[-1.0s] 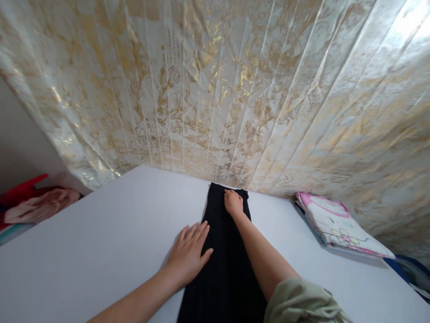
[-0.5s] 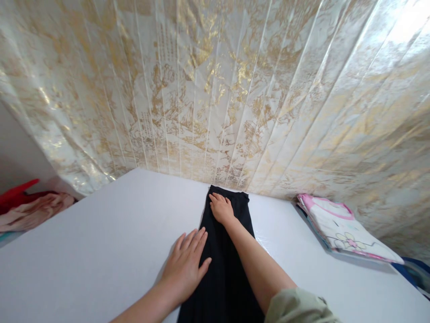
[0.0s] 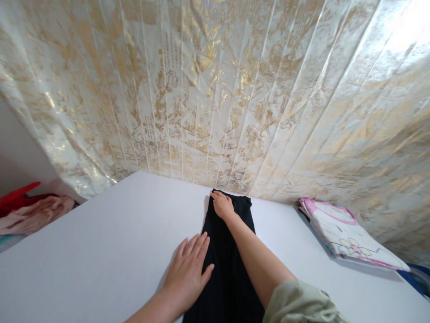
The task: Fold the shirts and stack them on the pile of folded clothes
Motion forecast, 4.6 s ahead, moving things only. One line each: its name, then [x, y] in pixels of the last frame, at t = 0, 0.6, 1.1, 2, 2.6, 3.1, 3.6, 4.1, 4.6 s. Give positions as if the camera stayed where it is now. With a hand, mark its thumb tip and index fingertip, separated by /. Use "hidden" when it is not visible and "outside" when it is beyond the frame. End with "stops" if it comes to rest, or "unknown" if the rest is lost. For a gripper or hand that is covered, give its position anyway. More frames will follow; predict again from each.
black trousers: [226, 254] [228, 250] [231, 253] [230, 264] [232, 270] [232, 267] [230, 266] [228, 265] [230, 281]
left hand: [209, 264]/[210, 239] [210, 263]/[210, 238] [210, 262]/[210, 237] [210, 262]/[210, 238] [212, 243]/[217, 236] [229, 238]/[236, 235] [227, 235]/[230, 228] [228, 224]/[228, 211] [214, 255]/[220, 249]
right hand: [215, 200]/[209, 195] [215, 199]/[212, 198] [241, 201]/[238, 197] [236, 207]/[235, 206] [241, 238]/[237, 236] [241, 236]/[238, 235] [237, 239]/[236, 227] [234, 226]/[236, 212] [236, 223]/[237, 210]

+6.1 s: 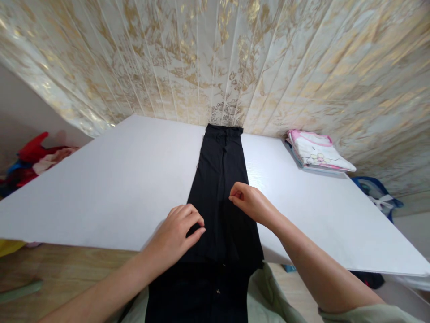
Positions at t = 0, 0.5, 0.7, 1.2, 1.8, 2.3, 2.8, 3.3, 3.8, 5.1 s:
black trousers: [221, 187] [223, 188] [223, 188] [219, 185] [218, 173] [217, 167] [219, 169] [222, 162] stops
left hand: [203, 228]/[203, 229] [210, 252]/[214, 254] [216, 253]/[214, 257] [213, 168]/[217, 161] [219, 149]/[221, 141] [220, 142]/[221, 136] [201, 154]/[206, 155] [198, 169]/[204, 160] [203, 165]/[206, 166] [223, 203]/[222, 197]
right hand: [232, 198]/[232, 199] [234, 254]/[231, 251] [230, 254]/[229, 255] [226, 170]/[225, 160] [224, 149]/[225, 142] [224, 143]/[225, 136] [227, 142]/[226, 138] [217, 183]/[211, 184] [227, 179]/[222, 182] [232, 195]/[230, 196]

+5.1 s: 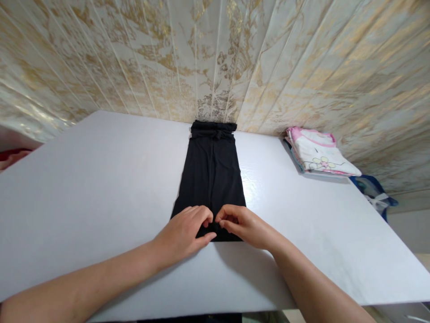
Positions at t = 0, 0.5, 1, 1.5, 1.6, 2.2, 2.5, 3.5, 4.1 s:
left hand: [210, 234]/[209, 227] [207, 232]/[213, 231] [206, 233]/[212, 237] [209, 225]/[212, 230] [211, 227]/[211, 233] [211, 233]/[212, 239] [213, 239]/[215, 235] [243, 236]/[246, 233] [200, 180]/[204, 178]
right hand: [221, 224]/[219, 226] [238, 230]/[233, 227] [245, 229]/[238, 232] [254, 236]/[248, 230] [255, 237]/[249, 231] [259, 243]/[255, 244] [253, 244]/[246, 234] [258, 239]/[255, 240] [233, 197]/[224, 189]

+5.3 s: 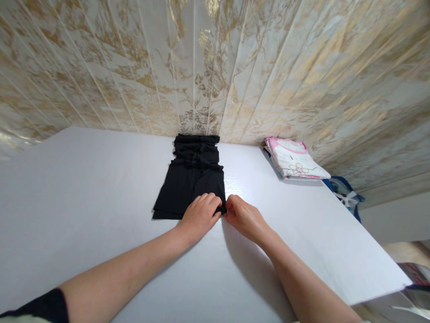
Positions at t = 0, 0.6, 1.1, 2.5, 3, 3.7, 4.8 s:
left hand: [219, 213]/[220, 210] [211, 210]/[218, 212] [212, 207]/[218, 205] [202, 204]/[211, 198] [215, 205]/[217, 191] [213, 206]/[218, 194] [215, 207]/[218, 202]
right hand: [232, 214]/[227, 209] [228, 206]/[226, 206] [225, 208]/[223, 208] [219, 213]/[217, 214] [221, 208]/[222, 209] [221, 207]/[220, 207] [224, 206]/[223, 205]

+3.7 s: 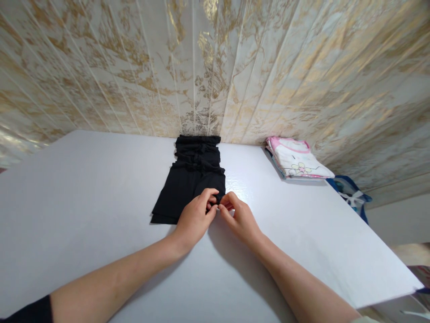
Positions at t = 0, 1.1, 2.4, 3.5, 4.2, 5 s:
left hand: [214, 206]/[219, 194] [216, 207]/[219, 202] [192, 198]/[199, 198] [195, 223]/[198, 220] [209, 226]/[209, 220] [205, 205]/[206, 208]
right hand: [222, 207]/[221, 207] [225, 206]/[224, 205] [229, 207]/[226, 203] [234, 215]/[228, 211] [234, 217]/[230, 215] [229, 210]/[230, 207]

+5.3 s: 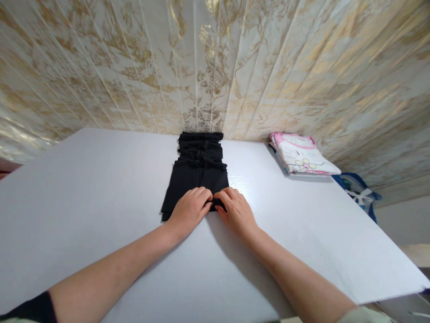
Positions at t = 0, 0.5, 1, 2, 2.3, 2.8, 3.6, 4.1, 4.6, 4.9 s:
left hand: [211, 204]/[211, 205] [189, 215]/[192, 209] [197, 217]/[198, 213] [196, 212]/[195, 215] [190, 218]/[191, 209] [162, 212]/[166, 210] [171, 208]/[166, 204] [175, 207]/[174, 214] [176, 206]/[173, 218] [175, 206]/[173, 221]
right hand: [219, 206]/[214, 200] [216, 213]/[205, 204] [205, 218]/[204, 211] [203, 216]/[202, 213] [206, 209]/[202, 211] [201, 216]/[197, 216] [183, 203]/[179, 202] [187, 203]/[179, 201] [186, 202]/[179, 198] [183, 203]/[175, 201]

